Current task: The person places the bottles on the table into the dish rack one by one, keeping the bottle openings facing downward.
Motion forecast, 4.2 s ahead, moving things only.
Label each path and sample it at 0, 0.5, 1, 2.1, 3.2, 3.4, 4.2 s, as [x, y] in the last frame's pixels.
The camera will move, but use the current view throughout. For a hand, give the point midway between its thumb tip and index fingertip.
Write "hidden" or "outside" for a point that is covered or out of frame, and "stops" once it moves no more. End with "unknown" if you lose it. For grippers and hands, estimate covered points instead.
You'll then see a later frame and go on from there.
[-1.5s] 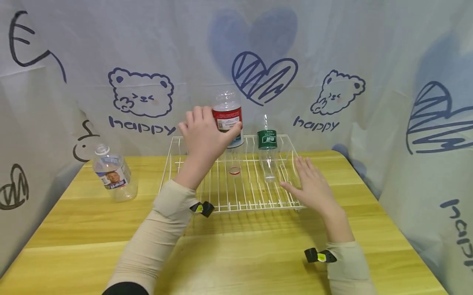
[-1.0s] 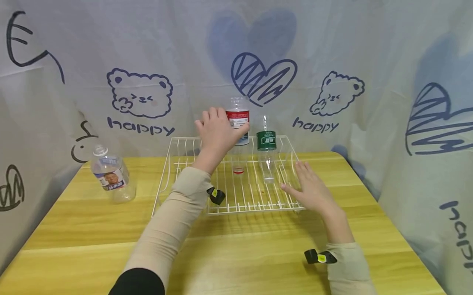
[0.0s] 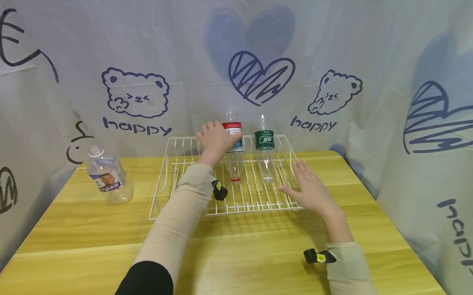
left hand: [230, 131] [232, 133] [228, 125] [162, 154] [110, 194] [113, 192] [119, 189]

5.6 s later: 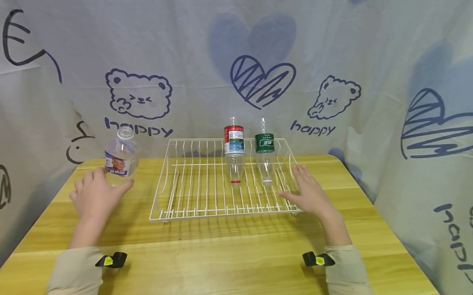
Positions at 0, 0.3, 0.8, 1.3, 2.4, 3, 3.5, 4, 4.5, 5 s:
clear plastic bottle with blue portrait label: [120, 161] [131, 160] [154, 160] [186, 157] [236, 176] [242, 179] [248, 167] [255, 160] [246, 167] [240, 170]
left hand: [124, 174] [129, 171] [142, 169] [169, 163] [215, 173] [218, 174] [221, 165] [225, 169] [229, 169] [229, 168]

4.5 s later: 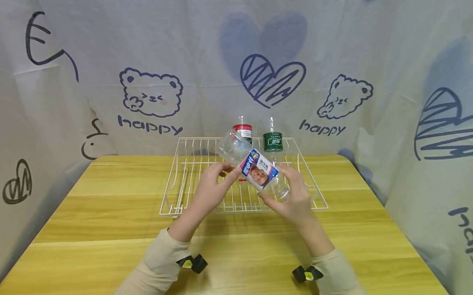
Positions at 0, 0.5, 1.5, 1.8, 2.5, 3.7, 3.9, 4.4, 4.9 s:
clear plastic bottle with blue portrait label: [255, 166] [250, 168] [207, 151] [203, 147] [211, 132] [212, 149] stops
left hand: [238, 167] [237, 167] [204, 152] [199, 147] [207, 127] [208, 141] [209, 143] stops
right hand: [266, 179] [260, 180] [280, 167] [289, 162] [290, 170] unknown

